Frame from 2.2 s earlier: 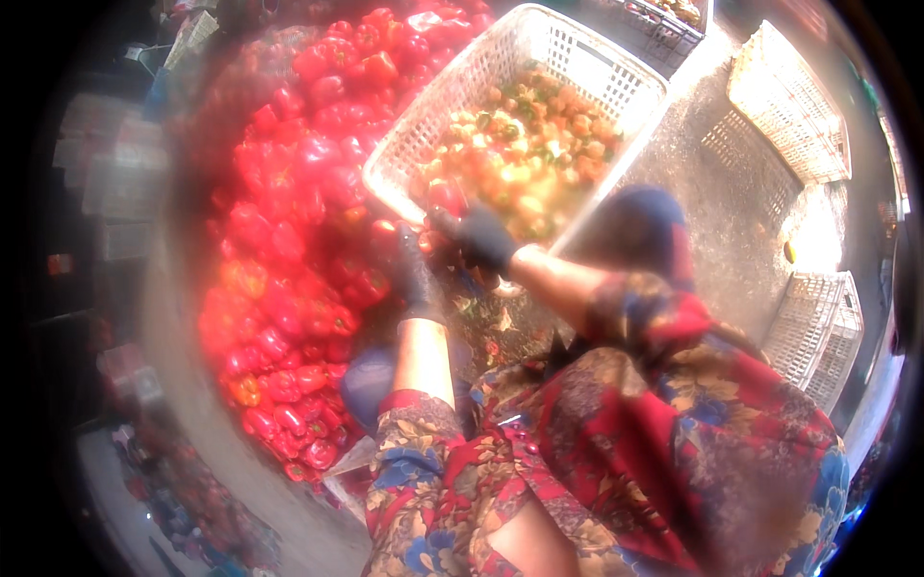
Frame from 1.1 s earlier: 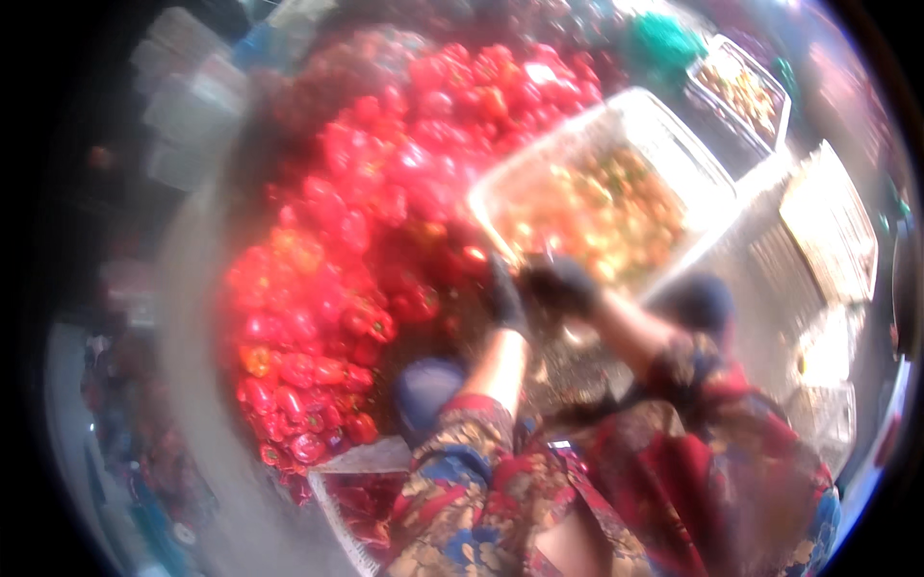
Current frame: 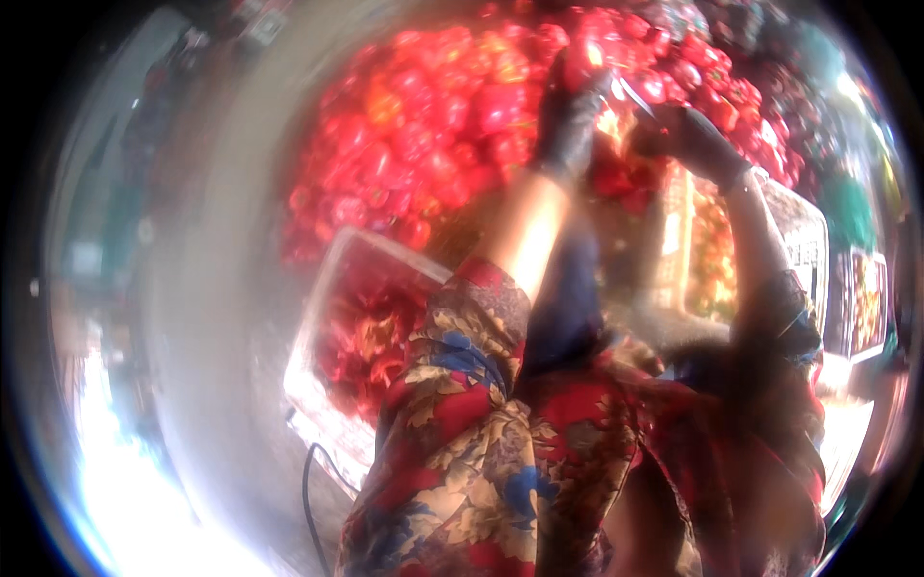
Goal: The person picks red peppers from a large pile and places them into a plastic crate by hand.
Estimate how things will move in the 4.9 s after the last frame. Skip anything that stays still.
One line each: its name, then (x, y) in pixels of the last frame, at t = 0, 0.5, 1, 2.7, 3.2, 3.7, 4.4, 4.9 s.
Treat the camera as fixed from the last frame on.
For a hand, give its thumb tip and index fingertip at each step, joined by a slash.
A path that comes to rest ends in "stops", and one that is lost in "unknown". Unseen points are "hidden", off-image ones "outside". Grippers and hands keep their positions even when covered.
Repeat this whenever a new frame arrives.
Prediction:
small curved knife: (632, 97) hidden hidden (670, 153) (711, 239) (704, 256) (692, 280) hidden
red bell pepper: (592, 75) (282, 293) (377, 343) hidden hidden hidden hidden hidden
red bell pepper: hidden hidden (568, 142) (619, 162) (676, 235) (675, 239) (676, 240) (687, 230)
left hand: (591, 85)/(577, 61) (260, 298)/(274, 288) (314, 321)/(298, 317) (605, 131)/(616, 136) (688, 212)/(666, 200) (681, 251)/(674, 200) (686, 203)/(684, 208) (678, 210)/(685, 220)
right hand: (637, 150)/(628, 136) (344, 298)/(360, 308) (575, 118)/(553, 108) (663, 160)/(659, 141) (712, 236)/(694, 244) (682, 276)/(678, 275) (683, 288)/(681, 285) (682, 241)/(698, 242)

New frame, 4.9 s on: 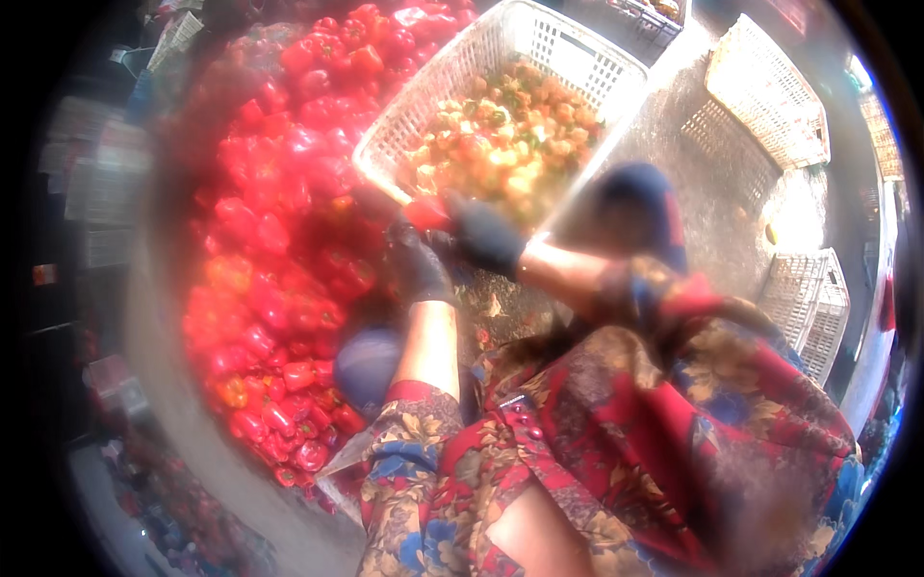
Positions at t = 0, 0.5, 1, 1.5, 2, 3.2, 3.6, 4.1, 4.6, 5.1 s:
small curved knife: hidden hidden hidden (424, 230) hidden hidden hidden (462, 248) (451, 252) hidden
red bell pepper: (427, 216) (436, 231) (438, 243) (427, 232) (440, 239) (437, 228) (428, 223) (428, 222) (432, 231) (423, 228)
left hand: (403, 216)/(419, 208) (401, 229)/(410, 216) (400, 227)/(435, 221) (402, 224)/(422, 219) (412, 232)/(420, 220) (400, 222)/(409, 211) (401, 227)/(395, 214) (406, 223)/(383, 208) (407, 235)/(398, 221) (408, 235)/(395, 219)
right hand: (429, 237)/(448, 205) (446, 205)/(452, 225) (454, 242)/(449, 210) (438, 247)/(445, 235) (450, 211)/(447, 208) (476, 258)/(478, 255) (487, 250)/(474, 235) (478, 252)/(463, 250) (465, 280)/(448, 283) (503, 247)/(495, 239)

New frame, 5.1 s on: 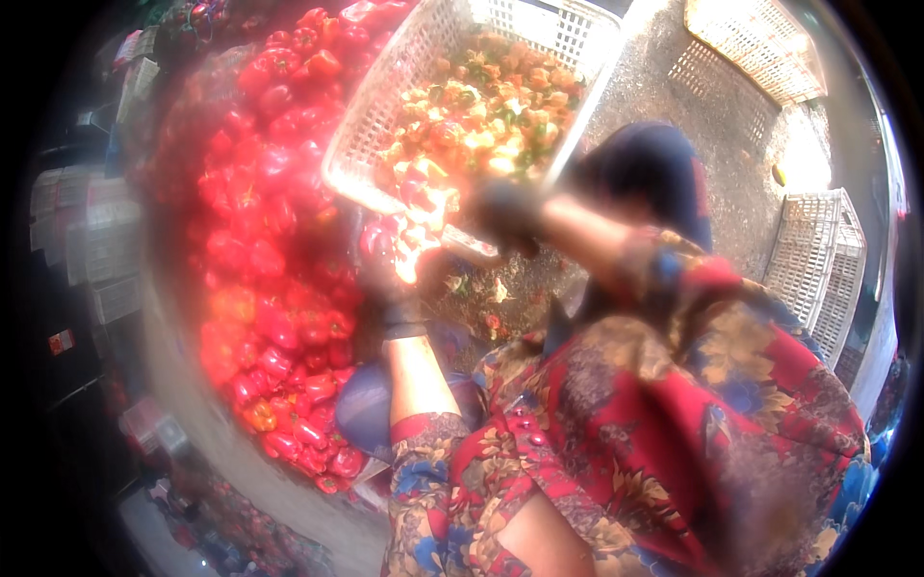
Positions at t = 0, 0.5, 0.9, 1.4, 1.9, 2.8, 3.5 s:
small curved knife: hidden hidden hidden (358, 66) (271, 302) (372, 494) (296, 440)
red bell pepper: (409, 228) (405, 226) (387, 231) (320, 224) (286, 462) (437, 507) (430, 514)
left hand: (393, 240)/(378, 225) (380, 238)/(358, 220) (421, 224)/(379, 183) (277, 235)/(275, 203) (291, 471)/(279, 472) (464, 515)/(450, 514) (436, 477)/(422, 484)
right hand: (495, 233)/(486, 226) (485, 237)/(471, 227) (439, 180)/(422, 148) (380, 119)/(381, 114) (310, 340)/(308, 339) (390, 505)/(381, 488) (325, 438)/(317, 440)

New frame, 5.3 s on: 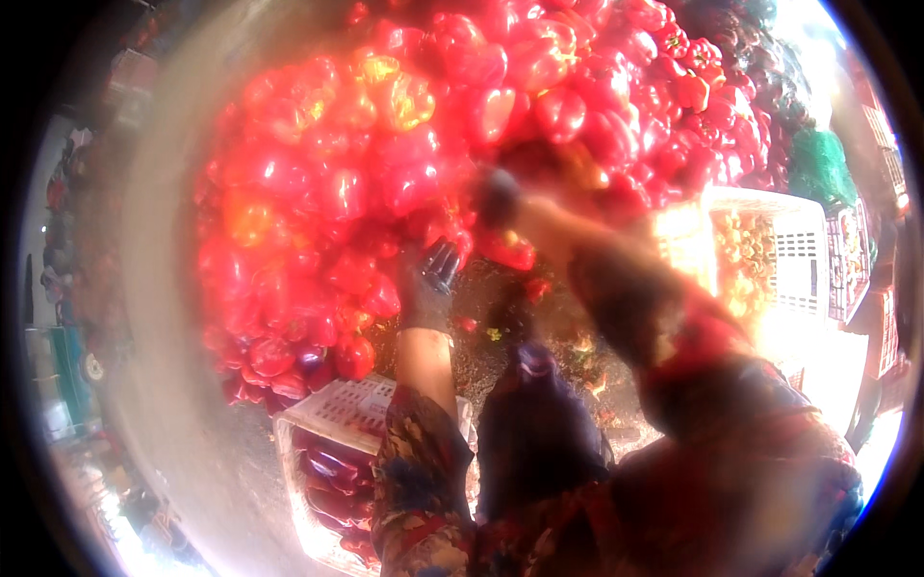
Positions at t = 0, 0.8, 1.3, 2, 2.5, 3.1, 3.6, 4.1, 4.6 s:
small curved knife: hidden (553, 349) hidden hidden (693, 339) hidden hidden (721, 318) (705, 332)
red bell pepper: (448, 235) (564, 231) (729, 284) (692, 313) (676, 299) (683, 293) (658, 277) (626, 252) (626, 252)
left hand: (400, 245)/(419, 239) (515, 189)/(574, 208) (731, 296)/(712, 234) (707, 297)/(680, 273) (684, 258)/(675, 257) (675, 265)/(669, 260) (641, 270)/(638, 248) (629, 262)/(616, 232) (609, 253)/(603, 226)
right hand: (455, 175)/(446, 182) (597, 316)/(572, 289) (780, 325)/(754, 327) (695, 352)/(685, 342) (687, 362)/(679, 356) (699, 305)/(691, 283) (689, 289)/(673, 284) (718, 342)/(705, 325) (693, 362)/(677, 357)

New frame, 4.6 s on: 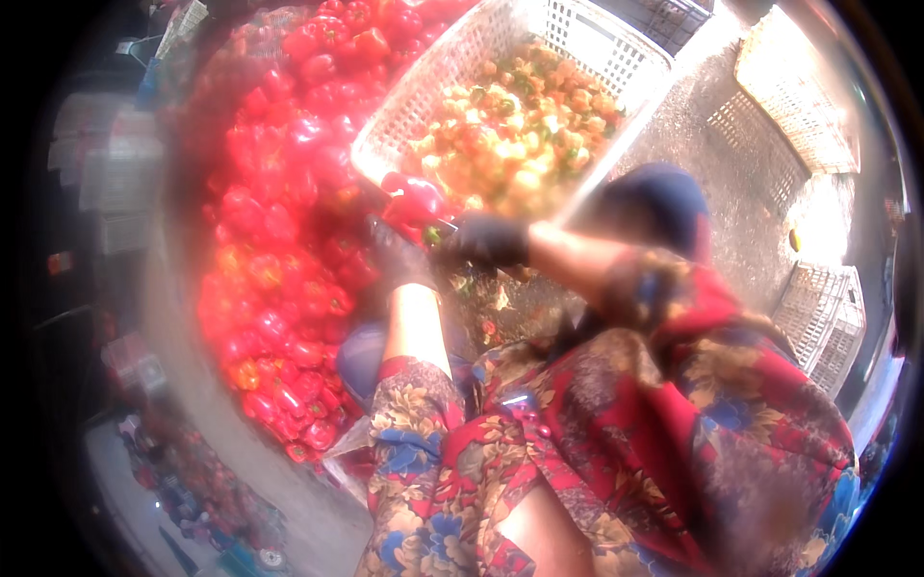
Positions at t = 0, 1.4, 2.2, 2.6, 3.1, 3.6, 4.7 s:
small curved knife: (443, 225) hidden (446, 232) (459, 195) (480, 144) hidden (253, 368)
red bell pepper: (411, 205) (429, 206) (416, 220) (415, 222) (417, 216) (303, 279) (399, 470)
left hand: (390, 224)/(383, 207) (411, 209)/(379, 199) (400, 236)/(375, 216) (391, 235)/(365, 218) (391, 212)/(392, 211) (276, 295)/(284, 277) (368, 434)/(357, 448)
right hand: (445, 258)/(438, 262) (457, 259)/(435, 258) (446, 259)/(439, 260) (451, 261)/(439, 260) (465, 182)/(468, 165) (312, 248)/(313, 232) (276, 369)/(275, 364)

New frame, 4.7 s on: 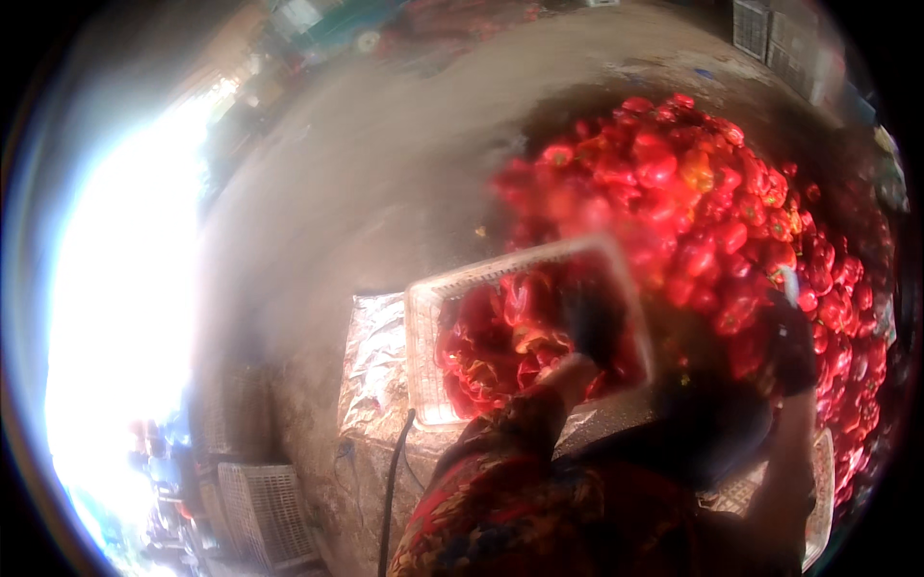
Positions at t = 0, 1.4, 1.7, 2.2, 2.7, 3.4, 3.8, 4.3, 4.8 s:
small curved knife: (788, 284) hidden hidden hidden (821, 469) hidden hidden (757, 505) (757, 489)
red bell pepper: hidden (749, 299) (749, 293) (761, 316) (822, 465) (779, 481) (768, 488) (767, 492) (778, 487)
left hand: (618, 308)/(603, 283) (725, 308)/(720, 272) (729, 310)/(723, 284) (765, 317)/(761, 321) (841, 445)/(831, 455) (789, 474)/(786, 471) (772, 483)/(782, 465) (783, 471)/(785, 463) (798, 472)/(786, 471)
right hand: (787, 326)/(774, 302) (786, 487)/(792, 474) (783, 495)/(780, 490) (790, 492)/(784, 485) (817, 479)/(825, 461) (786, 492)/(786, 484) (758, 513)/(758, 508) (743, 511)/(736, 509) (741, 496)/(736, 494)

